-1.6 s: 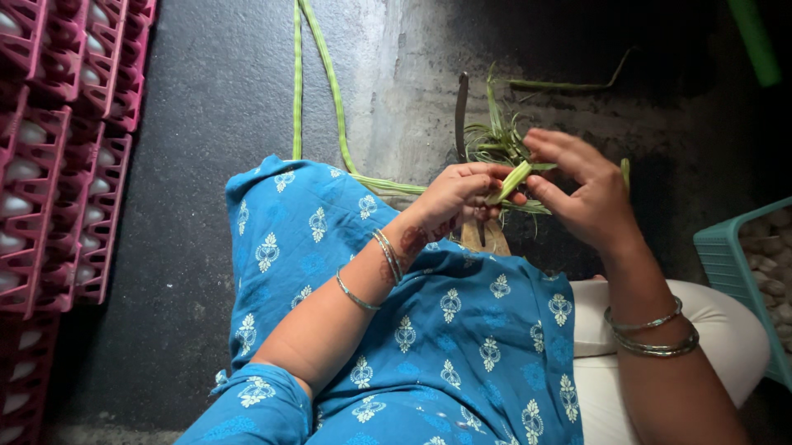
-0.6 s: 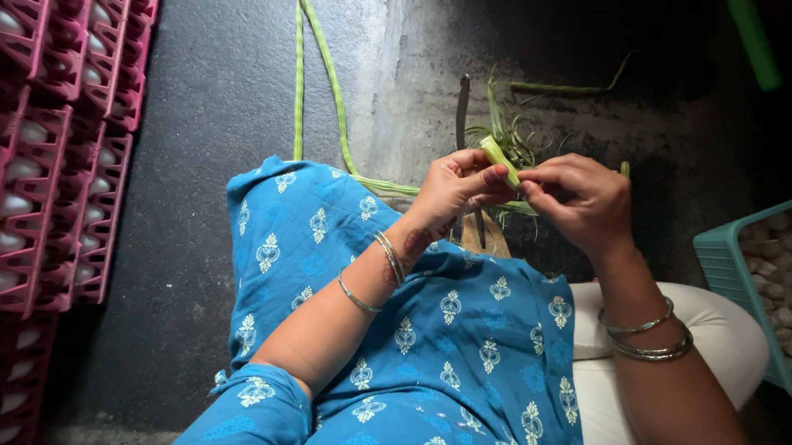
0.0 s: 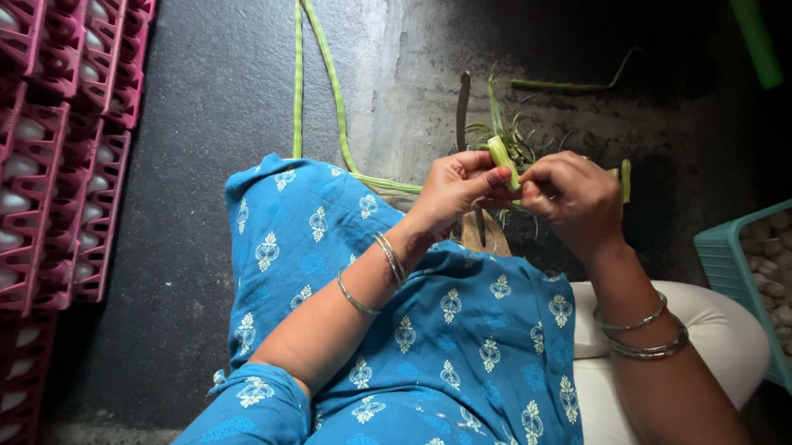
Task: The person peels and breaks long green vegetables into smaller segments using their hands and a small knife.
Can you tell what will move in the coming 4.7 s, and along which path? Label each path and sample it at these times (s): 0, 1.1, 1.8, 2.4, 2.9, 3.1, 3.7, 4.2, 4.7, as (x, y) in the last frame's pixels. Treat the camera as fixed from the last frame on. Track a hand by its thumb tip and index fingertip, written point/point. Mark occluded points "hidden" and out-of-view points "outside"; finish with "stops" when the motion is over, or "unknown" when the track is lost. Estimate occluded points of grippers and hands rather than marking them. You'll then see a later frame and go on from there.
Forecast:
right hand: (523, 179)/(531, 178) (521, 183)/(528, 180) (519, 183)/(522, 175) (553, 164)/(553, 166) (557, 165)/(552, 170) (528, 184)/(528, 178) (525, 190)/(534, 187) (530, 194)/(536, 191) (528, 195)/(529, 175)

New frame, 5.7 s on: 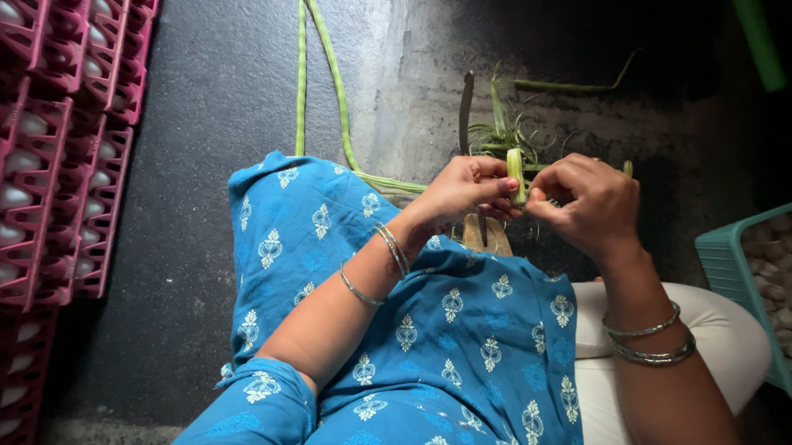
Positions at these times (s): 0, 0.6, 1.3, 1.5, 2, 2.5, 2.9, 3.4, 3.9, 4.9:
short peeled green drumstick segment: (516, 176) (515, 183) (506, 172) (510, 165) (501, 161) (500, 162) (500, 159) (500, 166) (501, 169) (522, 183)
left hand: (512, 183)/(522, 185) (510, 188)/(529, 181) (504, 175)/(512, 178) (496, 166)/(513, 168) (494, 165)/(504, 161) (498, 166)/(512, 164) (494, 163)/(508, 168) (499, 169)/(504, 177) (502, 172)/(511, 179) (508, 188)/(523, 193)
right hand: (538, 186)/(547, 188) (611, 141)/(610, 143) (514, 202)/(518, 169) (519, 192)/(521, 168) (546, 184)/(536, 182) (512, 191)/(521, 178) (519, 186)/(522, 179) (521, 186)/(526, 184) (584, 154)/(584, 160) (534, 183)/(532, 145)

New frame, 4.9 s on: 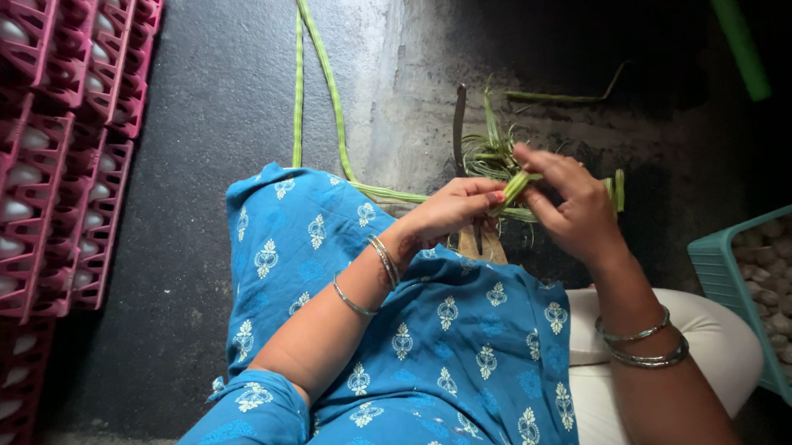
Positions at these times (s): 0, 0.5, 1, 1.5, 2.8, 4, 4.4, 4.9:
short peeled green drumstick segment: (515, 188) (495, 171) (488, 168) (498, 179) (596, 158) hidden hidden hidden
long green drumstick pod: (401, 197) (401, 197) (401, 197) (401, 197) (401, 197) (413, 189) (425, 182) (416, 166)
left hand: (501, 193)/(516, 197) (488, 171)/(507, 165) (484, 167)/(500, 164) (498, 179)/(510, 179) (489, 193)/(493, 183) (448, 193)/(455, 196) (473, 184)/(470, 178) (486, 177)/(476, 159)
right hand: (526, 188)/(522, 151) (506, 196)/(513, 180) (510, 196)/(509, 186) (513, 190)/(519, 190) (593, 174)/(601, 164) (525, 211)/(522, 186) (592, 142)/(582, 139) (557, 169)/(558, 142)

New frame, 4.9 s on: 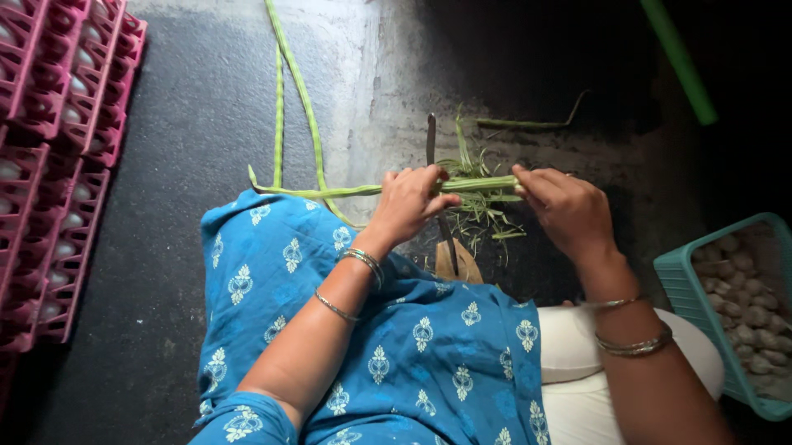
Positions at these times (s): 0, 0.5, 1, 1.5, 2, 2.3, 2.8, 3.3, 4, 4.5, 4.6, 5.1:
long green drumstick pod: (386, 189) (423, 190) (666, 167) (503, 214) (500, 309) (491, 309) (484, 332) (480, 338) (464, 326) (462, 319) (465, 321) (487, 329)
left hand: (454, 198)/(443, 182) (479, 185)/(454, 187) (722, 141)/(726, 96) (385, 80)/(402, 72) (491, 232)/(508, 235) (455, 192)/(467, 187) (460, 200)/(466, 198) (446, 184)/(449, 185) (406, 165)/(408, 164) (410, 161)/(412, 160) (416, 163)/(418, 161) (460, 196)/(465, 187)
right hand: (517, 189)/(516, 164) (553, 162)/(571, 164) (783, 154)/outside (527, 198)/(482, 223) (501, 187)/(486, 177) (481, 194)/(468, 182) (476, 195)/(472, 192) (471, 209)/(468, 209) (461, 266)/(460, 272) (518, 196)/(518, 192) (515, 195)/(518, 190) (474, 188)/(470, 176)

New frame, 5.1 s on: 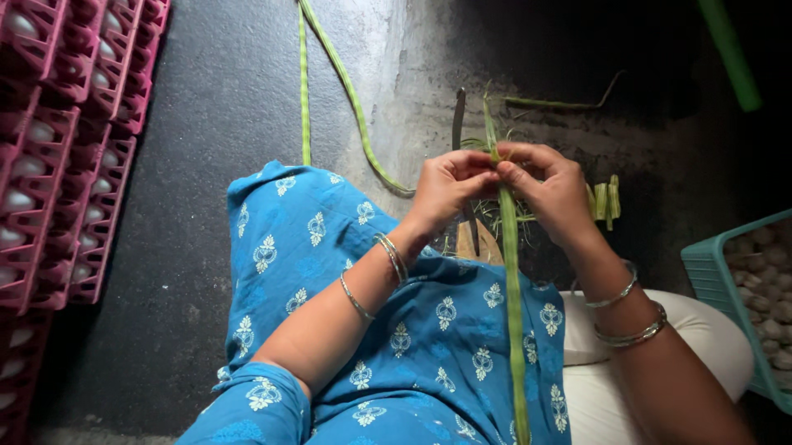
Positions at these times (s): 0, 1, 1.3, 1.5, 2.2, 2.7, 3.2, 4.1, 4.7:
long green drumstick pod: (514, 315) (493, 308) (486, 307) (484, 307) (481, 310) (479, 312) (488, 313) (509, 324) (504, 334)
left hand: (489, 173)/(494, 163) (456, 149)/(454, 147) (446, 143)/(444, 142) (444, 142)/(441, 141) (437, 143)/(433, 141) (440, 145)/(436, 144) (454, 151)/(452, 143) (489, 182)/(499, 179) (483, 181)/(488, 180)
right hand: (506, 165)/(502, 151) (489, 195)/(485, 186) (495, 206)/(490, 198) (499, 209)/(493, 202) (529, 245)/(521, 245) (585, 191)/(580, 187) (588, 164)/(579, 158) (509, 166)/(511, 160) (503, 177)/(509, 177)

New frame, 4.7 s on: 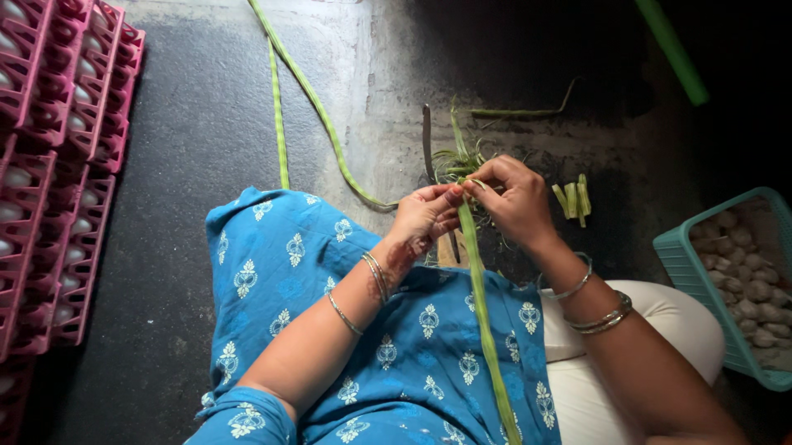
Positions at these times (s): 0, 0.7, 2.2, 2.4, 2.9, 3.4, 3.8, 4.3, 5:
long green drumstick pod: (486, 334) (479, 330) (463, 316) (461, 316) (464, 316) (478, 308) (506, 279) (498, 141) (384, 80)
left hand: (453, 189)/(459, 188) (443, 177)/(453, 176) (413, 161)/(423, 163) (411, 162)/(419, 162) (412, 159)/(430, 160) (457, 178)/(464, 166) (476, 190)/(514, 215) (434, 169)/(437, 157) (420, 168)/(417, 146)
right hand: (468, 182)/(474, 181) (466, 198)/(470, 194) (518, 259)/(520, 260) (537, 243)/(537, 244) (548, 166)/(555, 164) (519, 166)/(522, 162) (525, 131)/(508, 136) (660, 118)/(644, 121) (547, 125)/(541, 129)

